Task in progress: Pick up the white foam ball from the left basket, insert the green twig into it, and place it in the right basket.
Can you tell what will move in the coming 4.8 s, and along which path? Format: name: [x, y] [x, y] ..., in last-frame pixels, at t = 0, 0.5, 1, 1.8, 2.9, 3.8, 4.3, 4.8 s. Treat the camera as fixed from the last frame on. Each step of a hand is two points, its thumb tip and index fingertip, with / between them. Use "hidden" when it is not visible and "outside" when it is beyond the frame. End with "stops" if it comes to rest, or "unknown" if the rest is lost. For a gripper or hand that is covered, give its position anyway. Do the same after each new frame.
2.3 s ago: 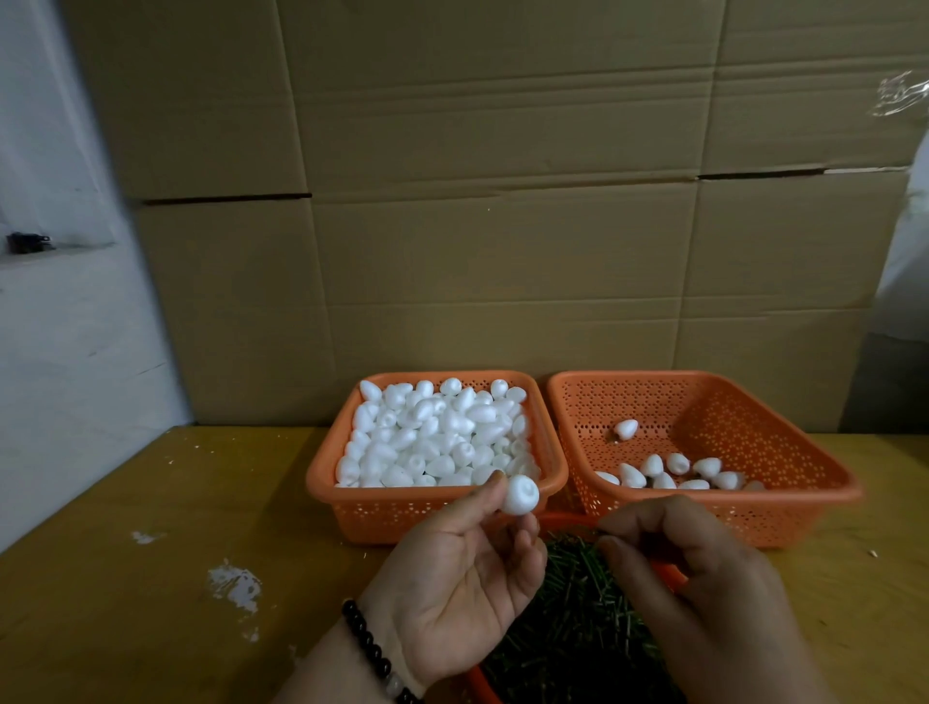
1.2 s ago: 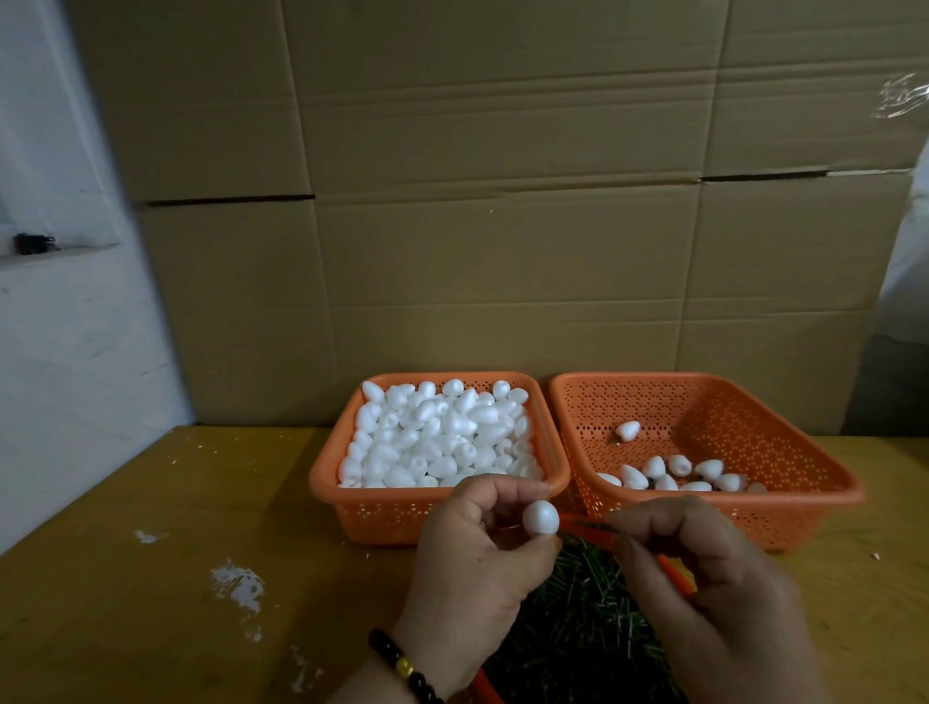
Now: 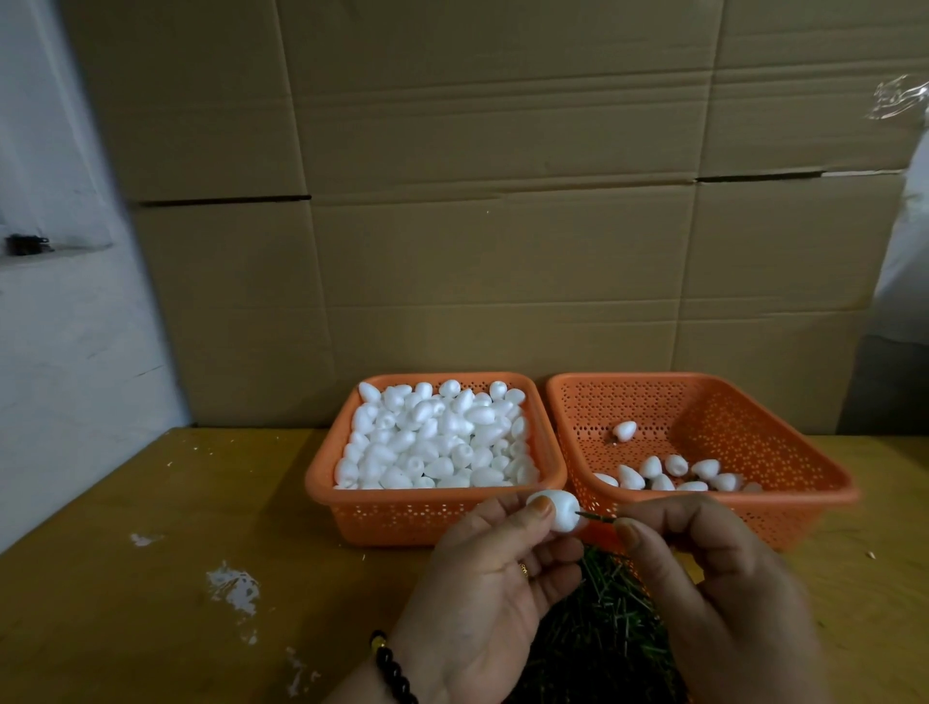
white foam ball: [557, 509] [576, 525] [565, 516] [542, 513] [589, 556] [665, 443] stops
green twig: [595, 517] [600, 531] [581, 516] [542, 524] hidden hidden hidden hidden
left hand: [559, 518]/[570, 497] [586, 538]/[586, 514] [566, 518]/[585, 498] [537, 501]/[573, 477] [597, 568]/[584, 500] [582, 547]/[575, 560] [499, 441]/[515, 441] unknown
right hand: [615, 535]/[621, 532] [605, 545]/[611, 539] [602, 557]/[612, 512] [591, 564]/[605, 523] [563, 588]/[576, 555] [629, 554]/[613, 533] [546, 675]/[518, 582] unknown

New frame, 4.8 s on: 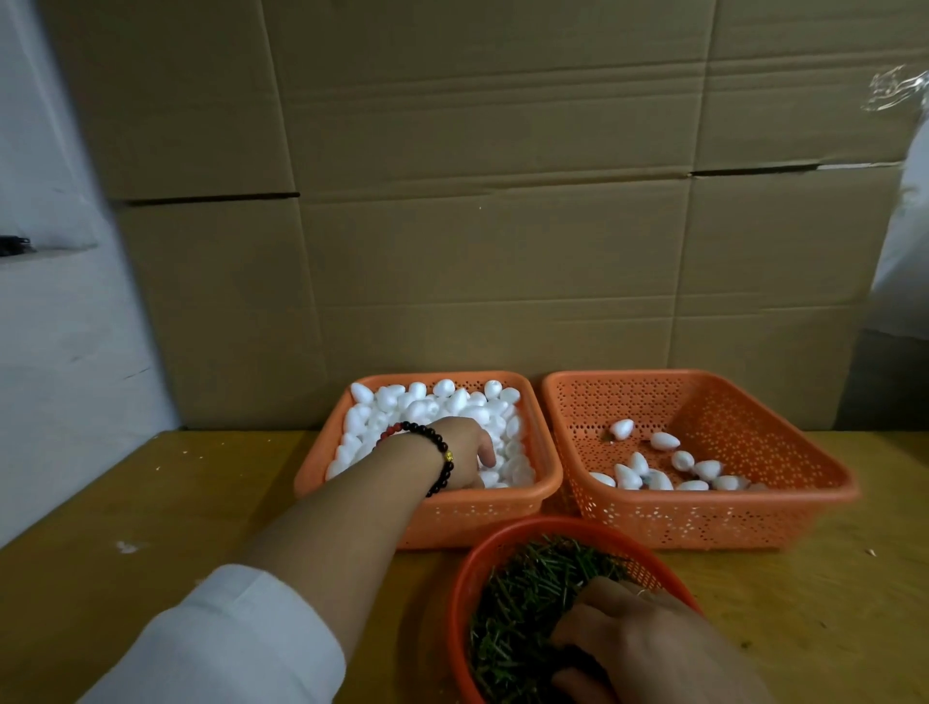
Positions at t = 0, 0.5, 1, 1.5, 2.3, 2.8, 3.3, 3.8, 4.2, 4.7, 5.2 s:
white foam ball: hidden [514, 446] [552, 530] [522, 508] [523, 503] [518, 501] [523, 504] [520, 506] [536, 514] [544, 532] [542, 524]

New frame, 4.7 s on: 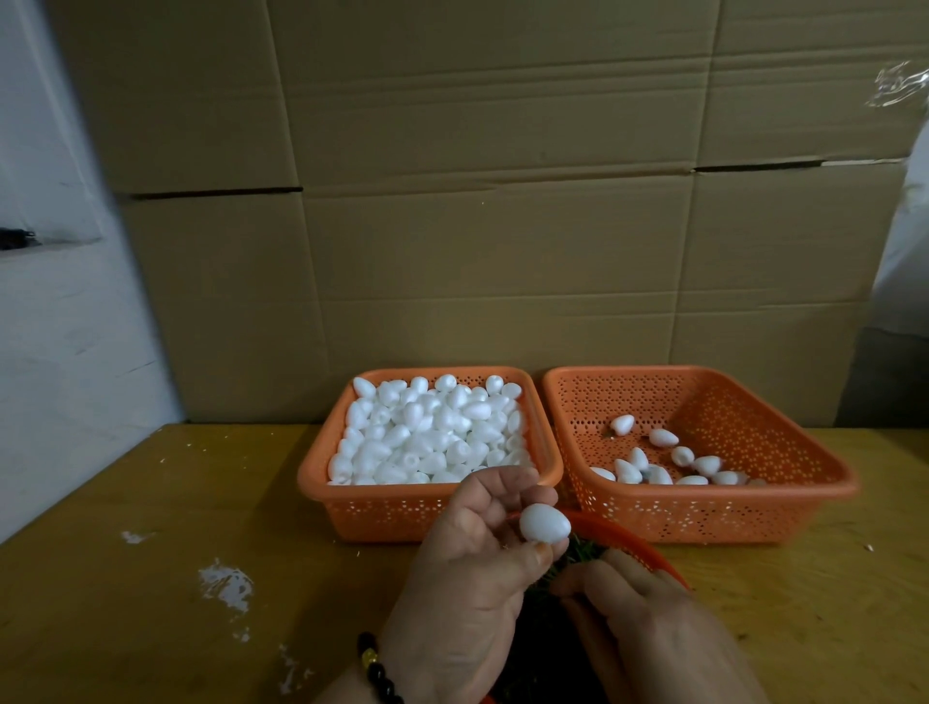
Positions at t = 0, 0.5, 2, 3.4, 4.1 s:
white foam ball: [544, 524] [543, 515] [546, 522] [547, 521] [642, 487]
green twig: hidden hidden [578, 538] [555, 514] [623, 465]
left hand: [558, 560]/[547, 482] [566, 537]/[566, 491] [563, 539]/[552, 503] [554, 521]/[579, 527] [597, 548]/[637, 572]
right hand: [561, 607]/[555, 606] [560, 618]/[558, 612] [595, 554]/[599, 551] [577, 574]/[588, 531] [634, 507]/[624, 454]

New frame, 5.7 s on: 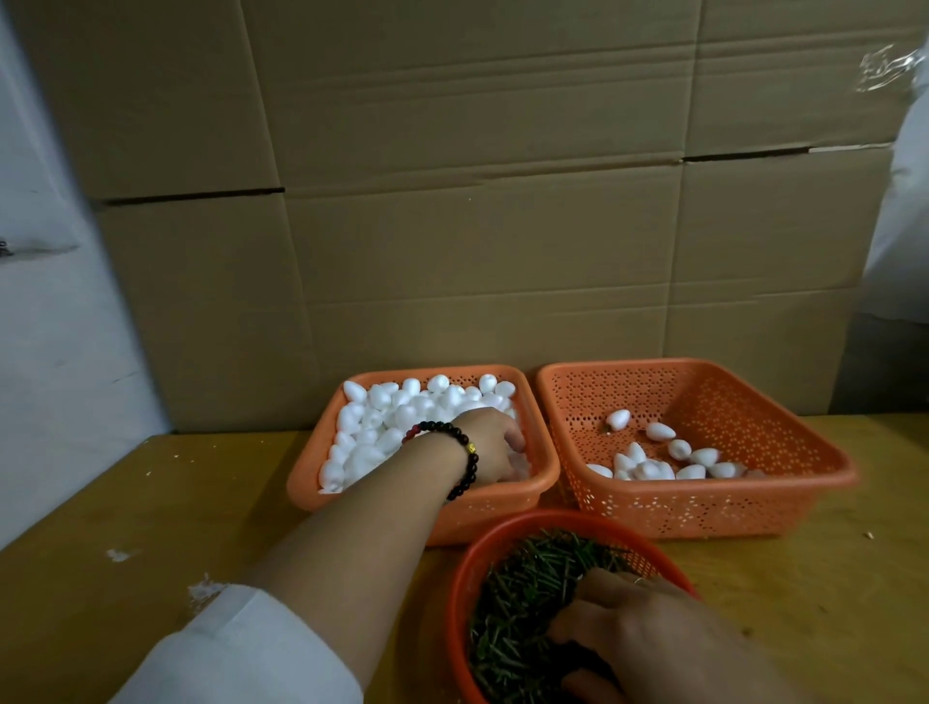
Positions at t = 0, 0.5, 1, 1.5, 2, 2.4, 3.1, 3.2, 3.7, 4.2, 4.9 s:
white foam ball: hidden hidden [522, 413] [526, 508] [525, 503] [522, 500] [523, 497] [522, 497] [527, 500] [525, 504] [511, 486]
left hand: [529, 464]/[525, 449] [519, 463]/[517, 460] [523, 419]/[527, 404] [545, 555]/[530, 499] [520, 515]/[531, 484] [543, 528]/[546, 488] [529, 507]/[548, 484] [539, 513]/[548, 485] [537, 518]/[539, 487] [533, 525]/[541, 473] [516, 509]/[538, 461]

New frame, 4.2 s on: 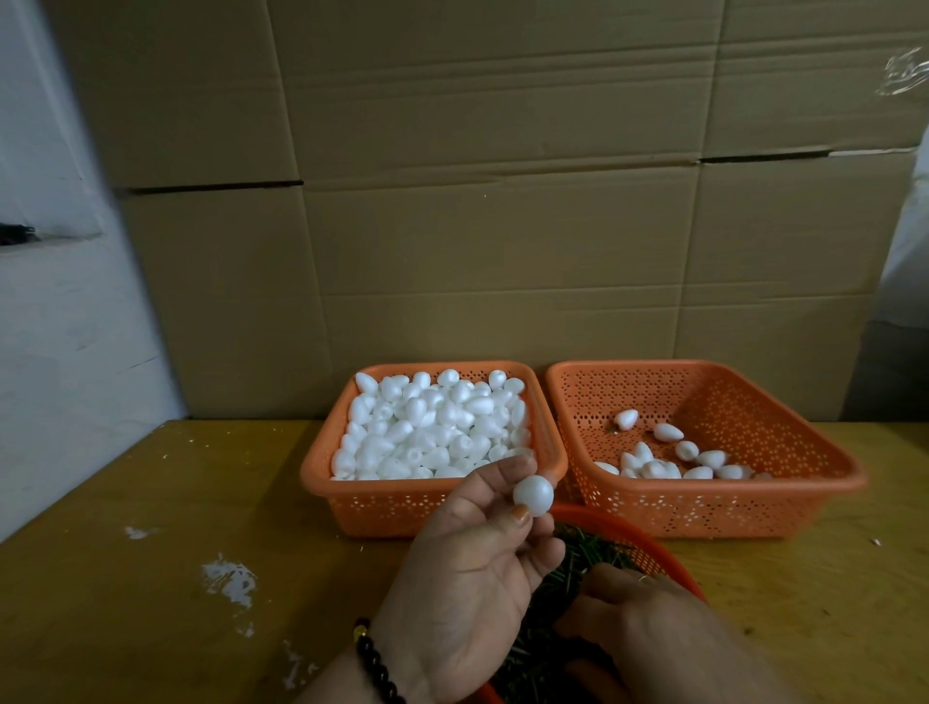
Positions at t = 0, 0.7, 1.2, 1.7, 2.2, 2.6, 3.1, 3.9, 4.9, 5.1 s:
white foam ball: [533, 495] [520, 477] [513, 490] [521, 494] [543, 504] [540, 506] [541, 504] [534, 508] [534, 501] [542, 504]
green twig: hidden hidden hidden [583, 531] [610, 502] [623, 506] [614, 517] hidden [595, 533] [601, 517]
left hand: [540, 515]/[550, 466] [524, 499]/[547, 454] [519, 496]/[540, 466] [524, 501]/[559, 493] [545, 509]/[571, 494] [547, 514]/[555, 490] [542, 500]/[562, 488] [541, 510]/[548, 490] [533, 497]/[551, 486] [543, 502]/[560, 487]
right hand: [540, 636]/[517, 581] [542, 635]/[519, 581] [555, 611]/[544, 584] [588, 558]/[581, 538] [635, 519]/[609, 511] [627, 521]/[610, 501] [610, 536]/[590, 503] [547, 645]/[520, 568] [607, 551]/[608, 544] [615, 538]/[584, 505]

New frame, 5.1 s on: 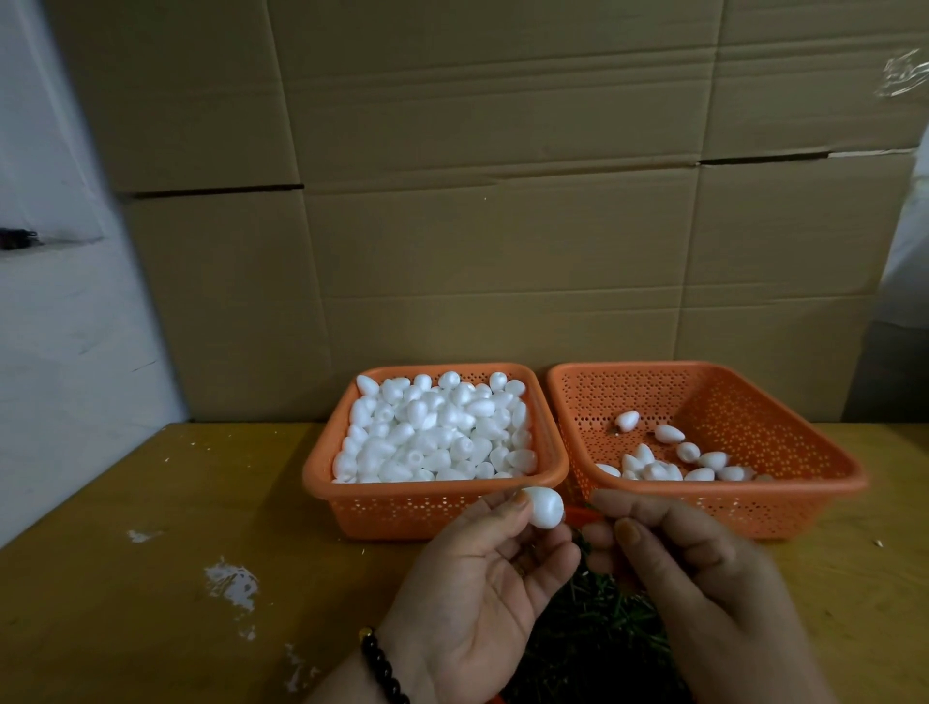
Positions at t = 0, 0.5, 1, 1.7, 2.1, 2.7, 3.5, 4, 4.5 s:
white foam ball: [543, 507] [548, 512] [558, 521] [563, 524] [554, 513] [570, 522] [605, 431] [611, 468] [611, 468]
green twig: [602, 520] [587, 522] [588, 531] [590, 535] [586, 526] [591, 534] hidden hidden hidden
left hand: [544, 504]/[561, 490] [552, 516]/[567, 489] [569, 531]/[575, 507] [572, 537]/[577, 509] [561, 525]/[578, 496] [580, 539]/[591, 490] [610, 433]/[605, 421] [566, 418]/[581, 413] [449, 463]/[447, 452]
right hand: [617, 540]/[586, 508] [603, 552]/[599, 545] [598, 560]/[597, 559] [596, 562]/[591, 550] [586, 581]/[594, 496] [569, 582]/[588, 487] [529, 652]/[543, 595] [534, 653]/[519, 583] [539, 642]/[509, 586]

